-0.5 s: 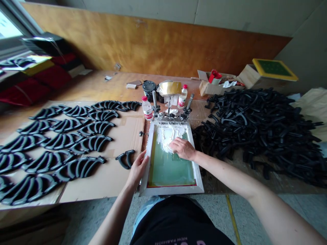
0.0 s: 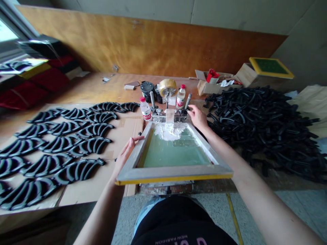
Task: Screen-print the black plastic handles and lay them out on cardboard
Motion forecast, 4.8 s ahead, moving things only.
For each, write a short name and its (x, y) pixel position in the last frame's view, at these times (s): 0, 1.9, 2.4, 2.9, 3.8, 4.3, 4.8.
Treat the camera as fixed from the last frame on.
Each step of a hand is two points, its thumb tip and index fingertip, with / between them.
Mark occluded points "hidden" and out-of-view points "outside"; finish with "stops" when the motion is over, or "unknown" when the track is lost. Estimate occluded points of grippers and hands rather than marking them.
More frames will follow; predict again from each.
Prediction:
screen-printing frame with green mesh: (172, 146) (172, 148) (172, 149) (170, 156) (172, 134) (166, 124) (166, 124)
small ink squeegee: (170, 116) (170, 116) (170, 116) (169, 140) (171, 114) stops
black plastic handle: hidden hidden hidden hidden hidden (153, 158) (141, 163)
left hand: (134, 139)/(143, 138) (131, 138)/(144, 140) (136, 142)/(146, 143) (148, 157)/(147, 151) (132, 129)/(141, 127) (154, 159)/(159, 161) unknown

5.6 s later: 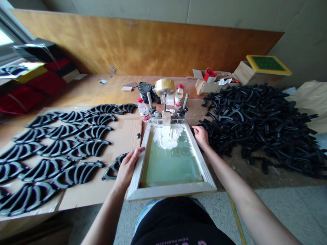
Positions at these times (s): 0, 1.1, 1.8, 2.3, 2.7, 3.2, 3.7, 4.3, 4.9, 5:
screen-printing frame with green mesh: (169, 157) (170, 158) (169, 124) (169, 124) (169, 124) (170, 121) (170, 155) stops
small ink squeegee: (166, 119) (166, 133) (167, 111) (167, 111) (167, 111) (167, 111) (167, 111) (169, 145) (166, 126) (168, 109)
black plastic handle: hidden hidden (171, 144) (110, 186) (111, 183) stops
black plastic handle: hidden hidden hidden (194, 141) (199, 136) (170, 144) hidden hidden hidden hidden
left hand: (140, 151)/(144, 149) (146, 157)/(142, 150) (150, 139)/(155, 139) (108, 186)/(119, 184) (112, 177)/(114, 187) (125, 118)/(134, 118) (139, 151)/(144, 149) (147, 159)/(146, 153) (143, 156)/(143, 151) (138, 152)/(141, 148)
right hand: (192, 130)/(189, 128) (168, 138)/(165, 134) (174, 147)/(173, 143) (193, 143)/(194, 140) (195, 139)/(196, 131) (172, 147)/(169, 145) (191, 127)/(190, 123) (174, 145)/(171, 146) (167, 131)/(163, 123) (169, 122)/(167, 111)

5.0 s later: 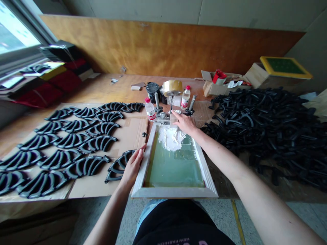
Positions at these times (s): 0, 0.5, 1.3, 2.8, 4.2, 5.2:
screen-printing frame with green mesh: (173, 157) (178, 120) stops
black plastic handle: (132, 156) (132, 156) (119, 157) (116, 149) (133, 113) hidden
black plastic handle: (127, 159) (127, 159) (117, 160) (112, 153) (128, 114) hidden
black plastic handle: (122, 163) (122, 163) (122, 163) (118, 157) (126, 116) hidden
black plastic handle: (117, 170) (117, 170) (117, 170) (111, 162) (121, 118) hidden
black plastic handle: (114, 178) (114, 178) (114, 178) (107, 167) (117, 120) hidden
black plastic handle: hidden (176, 144) (110, 187) (104, 188) (126, 166) hidden
left hand: (143, 150)/(146, 147) (142, 129)/(148, 127) (110, 185)/(118, 192) (118, 169)/(118, 167) (129, 173)/(133, 172) unknown
right hand: (175, 123)/(174, 112) (182, 146)/(180, 142) (127, 168)/(125, 163) (127, 163)/(125, 157) (128, 125)/(132, 122) (210, 150)/(207, 151)

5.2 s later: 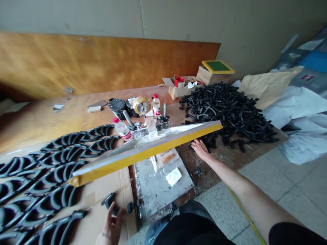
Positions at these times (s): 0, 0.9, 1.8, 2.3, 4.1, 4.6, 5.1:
screen-printing frame with green mesh: (156, 144) (162, 160) (165, 169) (160, 140) (164, 167) stops
small ink squeegee: (151, 125) (151, 125) (162, 161) (152, 131) (152, 131) (156, 149) (161, 166)
right hand: (194, 147)/(192, 148) (180, 135)/(175, 133) (163, 158)/(161, 159) (175, 127)/(174, 125) (179, 138)/(176, 138) (158, 147)/(156, 147) (164, 160)/(162, 162)

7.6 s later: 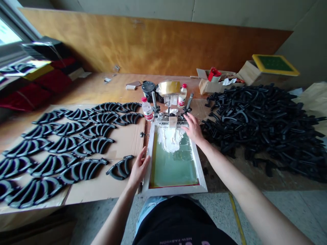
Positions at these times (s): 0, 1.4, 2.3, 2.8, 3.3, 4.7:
screen-printing frame with green mesh: (174, 158) (177, 120) (175, 124) (175, 124) (175, 154) (176, 143)
black plastic handle: hidden (175, 143) (149, 157) (108, 178) stops
left hand: (150, 156)/(145, 149) (136, 122)/(142, 119) unknown
right hand: (184, 126)/(184, 117) (188, 134)/(188, 131) (210, 136)/(207, 137) (172, 143)/(169, 143) (195, 127)/(192, 123) (192, 118)/(191, 116)

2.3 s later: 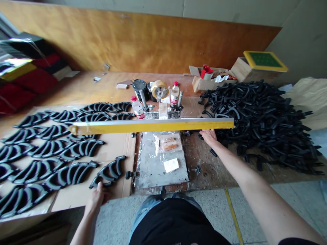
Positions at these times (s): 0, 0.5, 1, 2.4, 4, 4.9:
screen-printing frame with green mesh: (159, 123) (159, 123) (164, 154) (163, 143) (166, 117) (166, 117)
black plastic handle: (107, 174) (107, 174) (107, 174) (107, 174) (107, 174) (100, 172)
black plastic handle: (136, 158) (85, 184) (85, 184) (85, 184) (85, 184) (36, 194)
black plastic handle: hidden (165, 142) hidden hidden (94, 187) (90, 188)
black plastic handle: hidden hidden hidden hidden (203, 133) (167, 142)
right hand: (203, 134)/(200, 135) (163, 143)/(161, 142) (186, 125)/(183, 121) (184, 116)/(183, 115) (200, 131)/(203, 129) (122, 170)/(119, 168)

